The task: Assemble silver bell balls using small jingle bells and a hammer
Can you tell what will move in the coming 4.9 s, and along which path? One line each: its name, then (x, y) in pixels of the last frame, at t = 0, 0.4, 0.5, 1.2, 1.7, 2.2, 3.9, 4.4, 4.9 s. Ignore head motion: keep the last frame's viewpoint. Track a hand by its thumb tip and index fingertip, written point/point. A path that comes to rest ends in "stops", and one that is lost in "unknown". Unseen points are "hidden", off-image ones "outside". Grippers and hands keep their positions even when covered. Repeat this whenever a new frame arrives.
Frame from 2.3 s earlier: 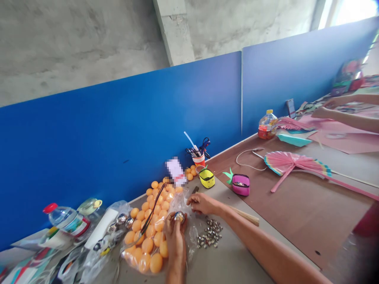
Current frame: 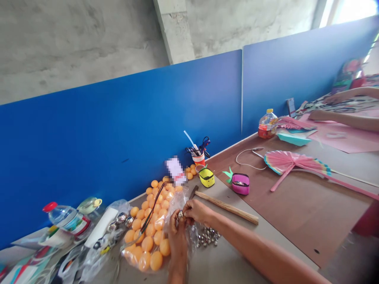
right hand: (186, 216)/(184, 214) (183, 215)/(184, 209) (184, 211)/(185, 207) (210, 215)/(207, 218) (208, 219)/(204, 220) (201, 207)/(198, 210) (185, 216)/(184, 214) stops

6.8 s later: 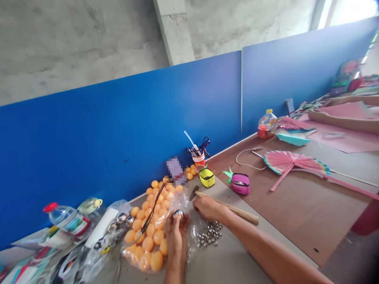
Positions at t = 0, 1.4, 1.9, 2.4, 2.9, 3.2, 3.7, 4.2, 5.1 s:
right hand: (201, 212)/(197, 213) (184, 215)/(184, 214) (185, 215)/(184, 215) (185, 216)/(186, 211) (184, 212)/(186, 210) (195, 207)/(195, 208) (205, 216)/(201, 218) (186, 204)/(188, 202) (190, 200)/(186, 196)

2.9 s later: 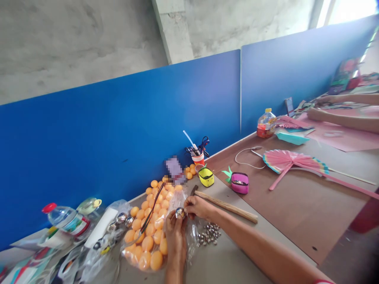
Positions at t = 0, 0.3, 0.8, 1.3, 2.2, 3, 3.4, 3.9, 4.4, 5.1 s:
right hand: (183, 212)/(185, 210) (194, 206)/(194, 207) (205, 215)/(201, 217) (185, 203)/(187, 201) (189, 199)/(185, 195) unknown

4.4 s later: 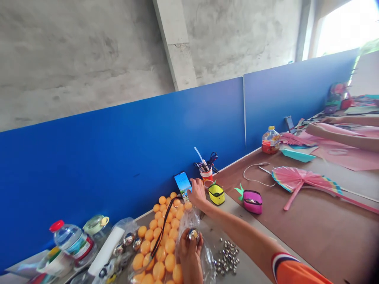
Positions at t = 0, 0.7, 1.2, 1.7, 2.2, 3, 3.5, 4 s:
right hand: (189, 190)/(190, 179) (188, 187)/(186, 175) (197, 199)/(191, 192) (191, 197)/(185, 188) (195, 194)/(190, 188) (216, 231)/(211, 230) (214, 227)/(210, 228) (213, 228)/(212, 226)

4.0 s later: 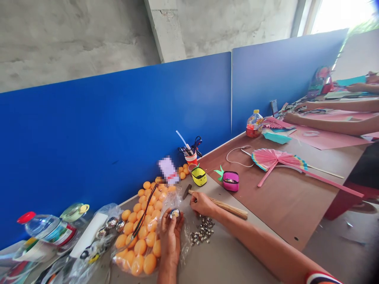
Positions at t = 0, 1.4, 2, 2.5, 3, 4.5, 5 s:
right hand: (194, 207)/(192, 205) (185, 206)/(183, 203) (186, 204)/(183, 201) (189, 209)/(186, 209) (182, 208)/(184, 206) (181, 216)/(182, 215) (183, 217)/(183, 215)

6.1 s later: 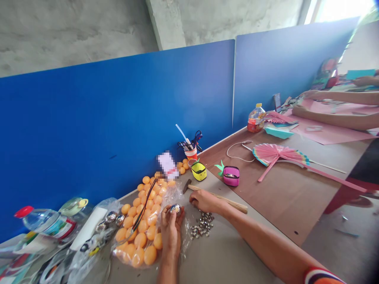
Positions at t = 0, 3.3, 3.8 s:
right hand: (195, 203)/(190, 207) (180, 203)/(183, 203) (199, 207)/(192, 209)

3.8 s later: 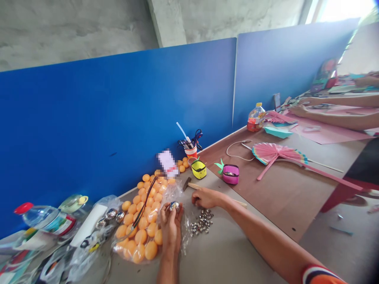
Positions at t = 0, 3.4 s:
right hand: (199, 205)/(192, 207) (184, 209)/(184, 208)

